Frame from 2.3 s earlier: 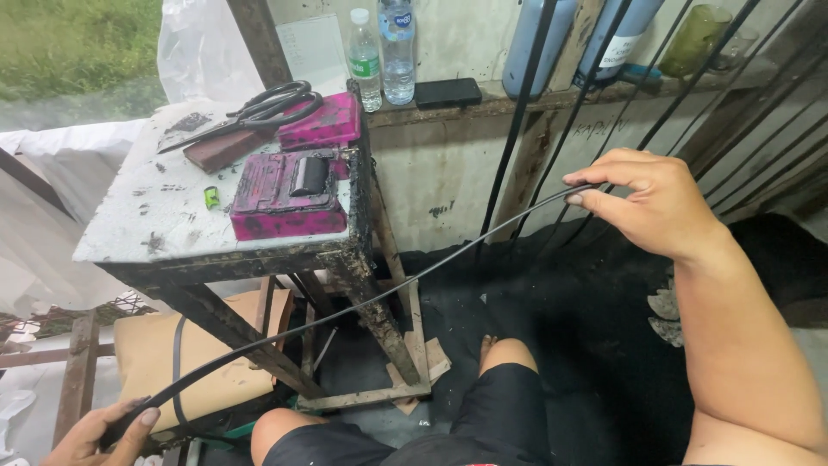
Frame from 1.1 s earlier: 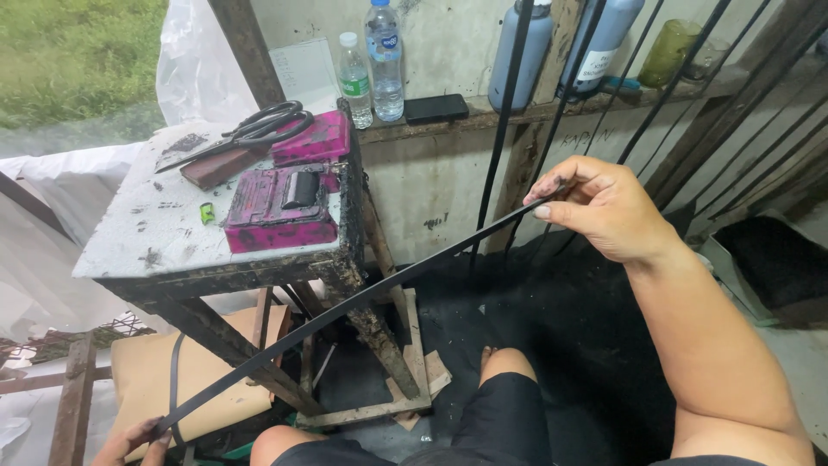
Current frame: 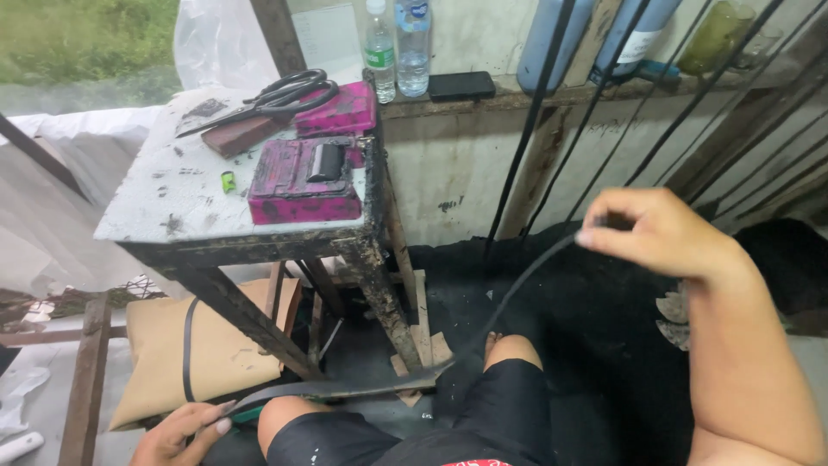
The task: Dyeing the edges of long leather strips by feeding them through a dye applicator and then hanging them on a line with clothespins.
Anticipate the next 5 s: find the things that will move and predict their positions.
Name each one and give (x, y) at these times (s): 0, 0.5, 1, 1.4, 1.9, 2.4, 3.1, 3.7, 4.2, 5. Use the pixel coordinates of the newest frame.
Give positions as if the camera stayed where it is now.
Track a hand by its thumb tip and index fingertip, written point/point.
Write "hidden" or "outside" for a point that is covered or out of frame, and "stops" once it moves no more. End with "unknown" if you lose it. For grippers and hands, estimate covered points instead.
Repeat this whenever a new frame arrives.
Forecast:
long black leather strip: (433, 373) outside outside (316, 383) (195, 252) (109, 185) (186, 148) (274, 113) (256, 122) (205, 151)
left hand: (225, 426)/(235, 410) (333, 432)/(349, 422) (286, 437)/(328, 441) (241, 434)/(262, 405) outside outside (227, 149)/(215, 97) (249, 118)/(257, 122) (225, 132)/(227, 128) (175, 153)/(172, 147)
right hand: (584, 241)/(588, 238) (383, 390)/(347, 375) (358, 448)/(349, 436) (410, 360)/(394, 361) (523, 229)/(506, 213) (455, 113)/(437, 98) (380, 93)/(372, 80) (382, 83)/(381, 61) (351, 116)/(351, 111) (306, 153)/(288, 157)

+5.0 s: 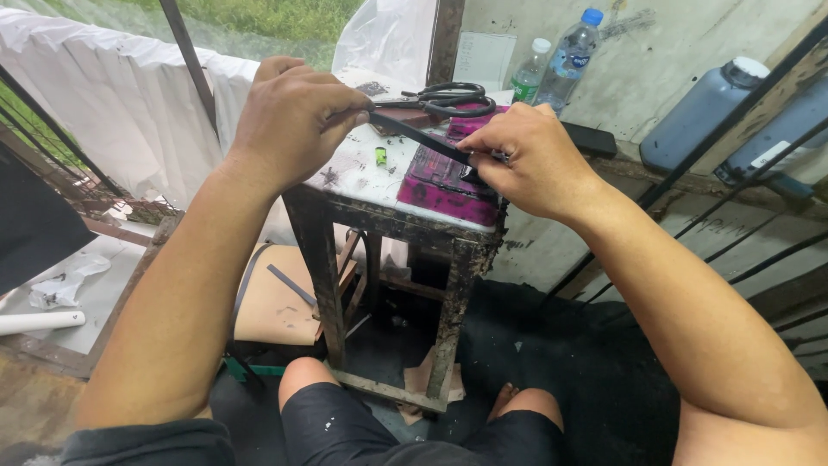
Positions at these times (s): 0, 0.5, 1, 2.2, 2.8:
long black leather strip: (395, 126) (391, 138) (419, 153) (314, 142) (321, 143)
left hand: (371, 119)/(370, 113) (367, 132)/(368, 128) (406, 151)/(404, 142) (462, 167)/(459, 163) (463, 167)/(460, 165)
right hand: (476, 155)/(457, 153) (477, 160)/(458, 158) (484, 163)/(466, 159) (519, 173)/(510, 172) (601, 190)/(589, 186)

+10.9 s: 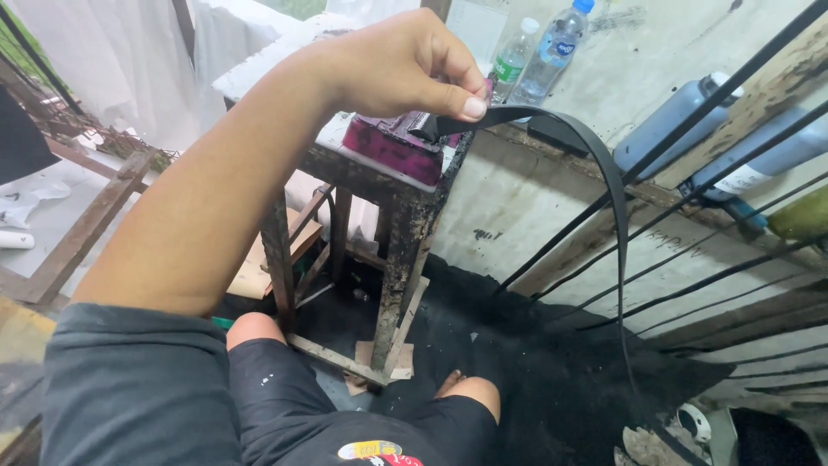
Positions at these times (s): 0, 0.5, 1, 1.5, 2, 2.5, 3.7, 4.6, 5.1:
long black leather strip: (622, 265) (586, 333) (600, 445) outside (681, 457) outside outside hidden hidden
left hand: (479, 113)/(471, 117) (491, 118)/(477, 121) (633, 135)/(564, 196) outside outside unknown

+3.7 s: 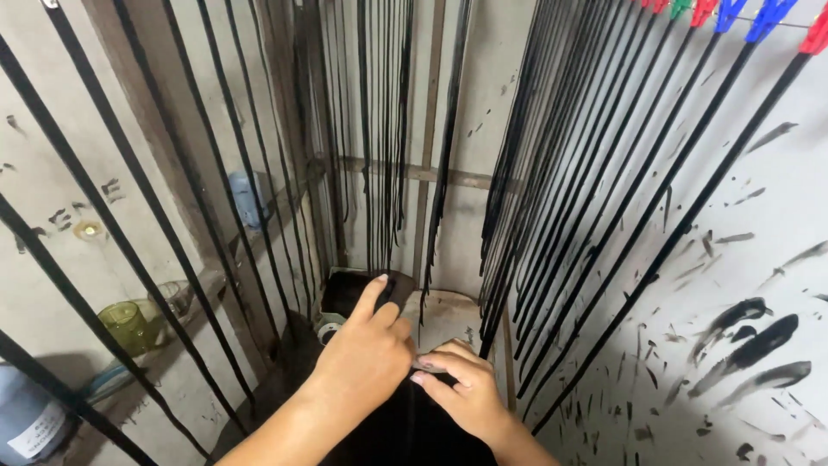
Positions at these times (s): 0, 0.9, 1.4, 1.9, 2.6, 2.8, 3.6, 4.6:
long black leather strip: (411, 421) (447, 331) (556, 323) (644, 344) (695, 323) (695, 319) (734, 306) (730, 302)
left hand: (391, 346)/(386, 358) (430, 229)/(461, 228) (591, 154)/(616, 134) outside outside outside outside outside
right hand: (414, 374)/(418, 362) (490, 291)/(490, 285) (635, 267)/(637, 264) (770, 277)/(774, 265) outside outside outside outside

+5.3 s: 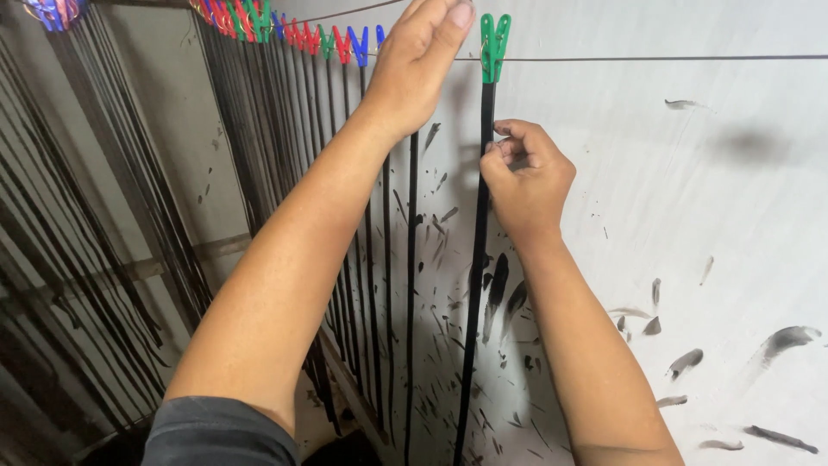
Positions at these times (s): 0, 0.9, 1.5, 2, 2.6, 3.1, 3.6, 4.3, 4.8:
long black leather strip: (476, 278) (449, 280) (460, 269) hidden hidden hidden hidden hidden hidden
left hand: (460, 11)/(468, 34) (326, 241)/(332, 218) (279, 457)/(280, 441) unknown
right hand: (496, 151)/(496, 128) (473, 145)/(473, 129) (494, 177)/(498, 162) (338, 333)/(334, 309) outside outside outside outside unknown

